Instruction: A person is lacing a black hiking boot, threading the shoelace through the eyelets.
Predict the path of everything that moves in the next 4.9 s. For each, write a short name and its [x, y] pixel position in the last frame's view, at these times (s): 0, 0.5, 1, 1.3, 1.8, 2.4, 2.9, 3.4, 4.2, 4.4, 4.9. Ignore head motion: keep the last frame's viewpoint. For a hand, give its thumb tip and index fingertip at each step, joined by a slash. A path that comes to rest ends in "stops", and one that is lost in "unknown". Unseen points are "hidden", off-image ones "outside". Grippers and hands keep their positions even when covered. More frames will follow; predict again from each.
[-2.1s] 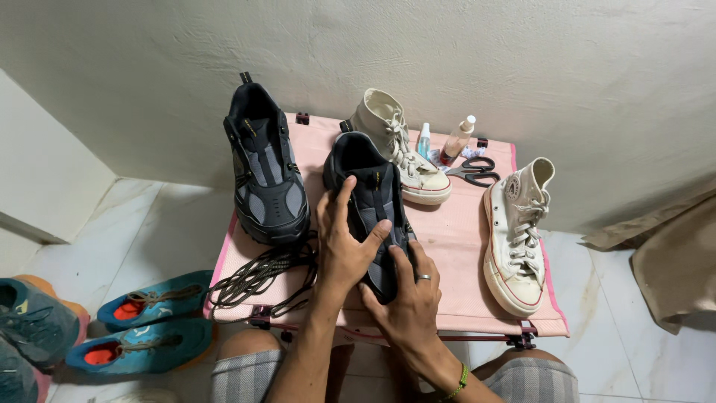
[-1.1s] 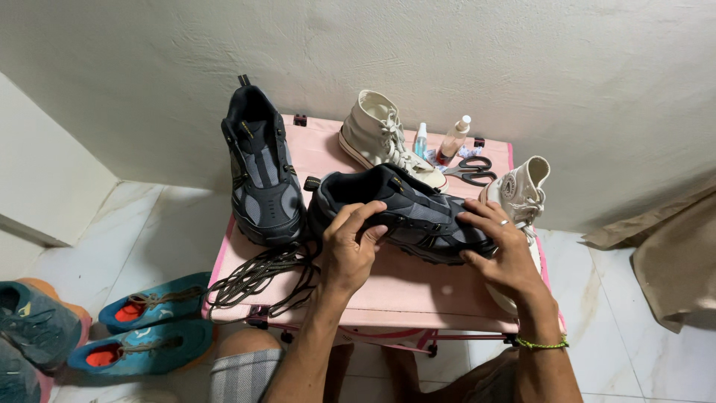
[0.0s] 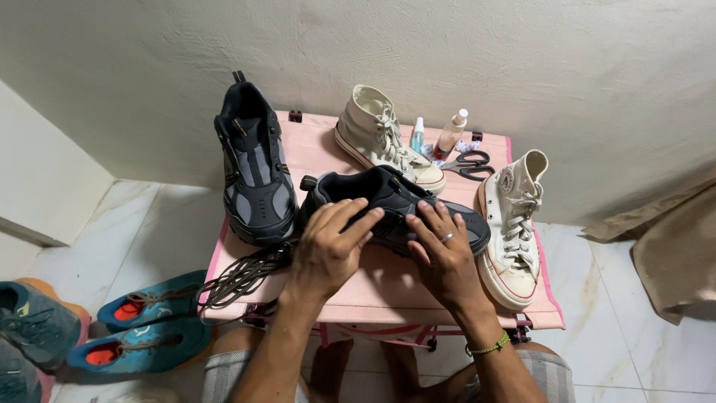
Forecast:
dark shoelace: [248, 276] [252, 277] [369, 252] [383, 257] [409, 203] [398, 238] [426, 281] [440, 295] [426, 307] [427, 305] [417, 262]
left hand: [373, 230]/[382, 210] [308, 269]/[312, 261] [379, 245]/[374, 248] [372, 232]/[374, 215] [313, 205]/[305, 209] [372, 233]/[378, 231] [374, 236]/[354, 196] [392, 237]/[365, 209] [403, 234]/[376, 177] [401, 246]/[376, 180] [414, 273]/[403, 213]
right hand: [410, 241]/[409, 216] [411, 241]/[409, 220] [364, 276]/[385, 222] [404, 243]/[401, 231] [504, 200]/[511, 197] [422, 242]/[414, 236] [427, 249]/[444, 199] [408, 265]/[434, 226] [399, 229]/[433, 200] [402, 232]/[430, 204] [426, 266]/[431, 256]

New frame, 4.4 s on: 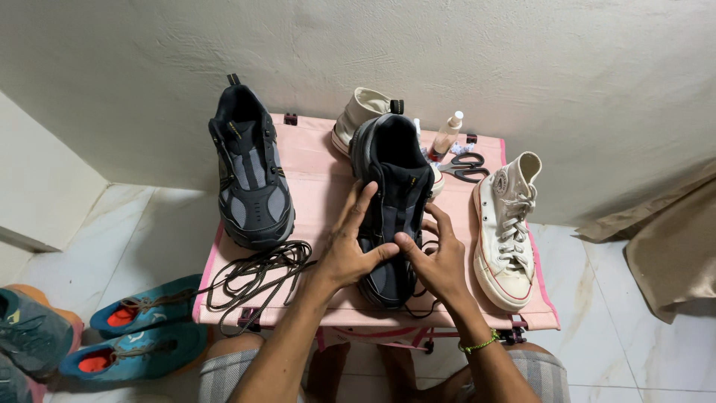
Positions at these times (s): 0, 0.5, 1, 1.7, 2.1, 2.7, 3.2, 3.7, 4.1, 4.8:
dark shoelace: [423, 307] [412, 261] [401, 251] [415, 276] [418, 280] [428, 274] [414, 271] [414, 266] [413, 267] [412, 279]
left hand: [397, 248]/[372, 183] [410, 275]/[398, 215] [403, 253]/[402, 233] [395, 262]/[398, 239] [391, 259]/[395, 245] [400, 264]/[402, 244] [398, 261]/[404, 247] [396, 249]/[405, 238] [397, 249]/[395, 246] [396, 246]/[394, 245]
right hand: [398, 234]/[426, 205] [422, 268]/[427, 257] [405, 261]/[403, 243] [405, 237]/[399, 224] [414, 231]/[409, 234] [429, 239]/[421, 233] [418, 248]/[418, 245] [413, 253]/[418, 250] [409, 249]/[412, 246] [405, 256]/[402, 231]

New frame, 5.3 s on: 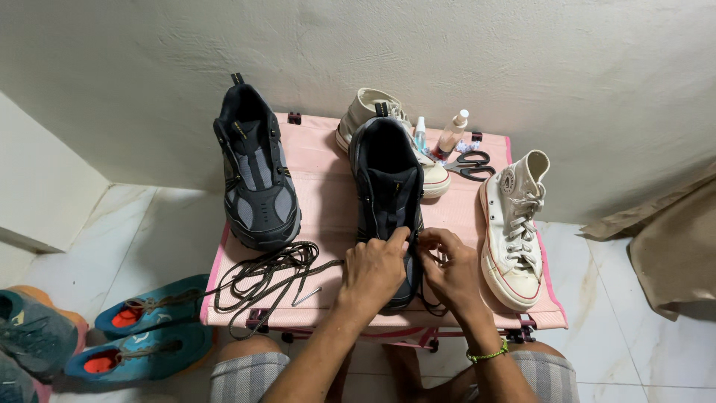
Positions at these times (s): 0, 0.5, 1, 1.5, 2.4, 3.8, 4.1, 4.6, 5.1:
dark shoelace: [423, 280] [417, 267] [376, 234] [386, 244] [371, 240] [384, 239] [371, 239] [368, 239] [375, 240]
left hand: [404, 243]/[405, 237] [392, 248]/[397, 245] [339, 225]/[342, 228] [384, 239]/[382, 239] [363, 231]/[357, 218] [378, 233]/[363, 241] [363, 234]/[364, 241] stops
right hand: [416, 248]/[418, 238] [408, 256]/[409, 233] [404, 253]/[409, 235] [391, 250]/[388, 244] [389, 242]/[383, 241] [392, 246]/[385, 242] [385, 237]/[381, 244] [384, 239]/[377, 243] [385, 241]/[383, 246]

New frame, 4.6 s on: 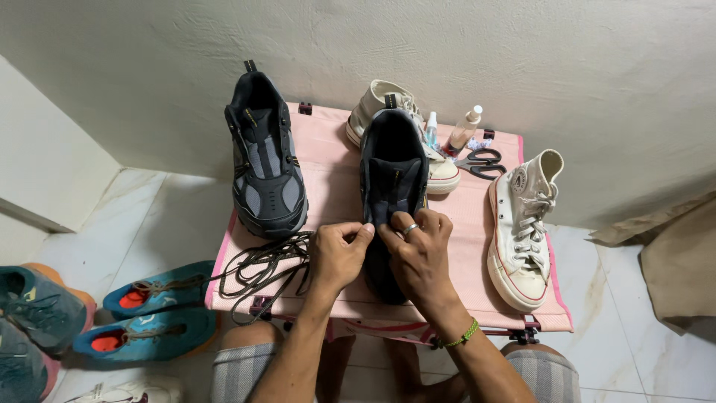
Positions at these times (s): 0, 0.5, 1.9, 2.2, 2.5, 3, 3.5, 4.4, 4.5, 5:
dark shoelace: [376, 233] [382, 234] [377, 236] [380, 236] [381, 236] [385, 240] [374, 238] [389, 244] [384, 243] [416, 235]
left hand: [366, 230]/[370, 235] [371, 229]/[374, 235] [377, 247]/[373, 234] [377, 245]/[373, 234] [380, 251]/[377, 236] [388, 250]/[379, 239] [357, 233]/[360, 238] [377, 238]/[369, 244] [364, 230]/[360, 238] [357, 224]/[353, 232]
right hand: [392, 233]/[385, 237] [393, 235]/[390, 240] [395, 230]/[391, 239] [392, 231]/[390, 240] [389, 236]/[390, 237] [395, 240]/[397, 240] [396, 243]/[391, 234] [412, 252]/[419, 223] [412, 250]/[419, 223] [461, 233]/[460, 216]

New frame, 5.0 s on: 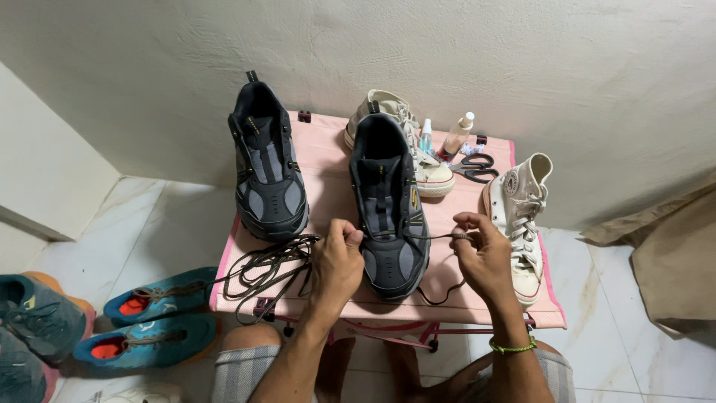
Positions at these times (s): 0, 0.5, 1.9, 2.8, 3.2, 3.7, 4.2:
black hiking boot: [387, 204] [392, 196] [405, 199] stops
dark shoelace: [414, 236] [396, 227] [417, 252] [436, 269] [401, 238] [421, 247] [419, 248]
left hand: [357, 226]/[353, 234] [359, 210]/[355, 218] [410, 246]/[411, 243] [427, 272]/[435, 272] [406, 227]/[405, 226] [404, 239]/[415, 233] [395, 242]/[383, 220]
right hand: [457, 233]/[456, 217] [415, 266]/[434, 215] [421, 266]/[431, 248] [457, 246]/[457, 238] [417, 267]/[416, 267] [455, 243]/[468, 191] [474, 255]/[471, 207]

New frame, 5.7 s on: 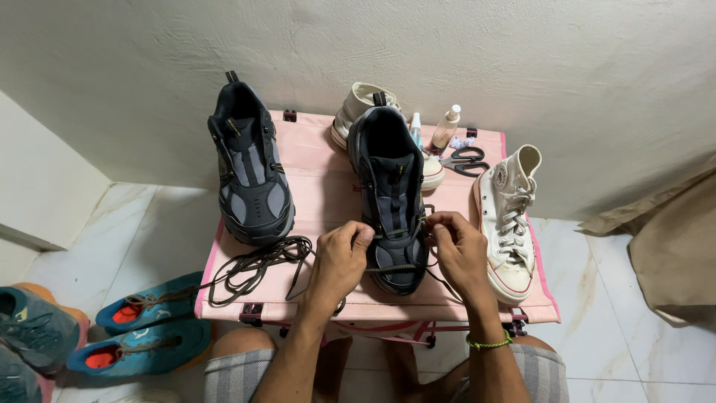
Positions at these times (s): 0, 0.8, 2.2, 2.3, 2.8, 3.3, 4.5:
dark shoelace: [397, 244] [372, 242] [356, 233] [356, 231] [374, 240] [376, 240] [382, 237]
left hand: [368, 229]/[371, 236] [352, 232]/[364, 237] [322, 221]/[337, 229] [327, 217]/[325, 224] [372, 229]/[370, 236] [371, 221]/[370, 242] [365, 229]/[363, 237]
right hand: [436, 228]/[426, 221] [392, 263]/[404, 227] [374, 256]/[395, 219] [373, 256]/[393, 218] [375, 254]/[396, 219] [375, 256]/[396, 220] [377, 258]/[406, 263]

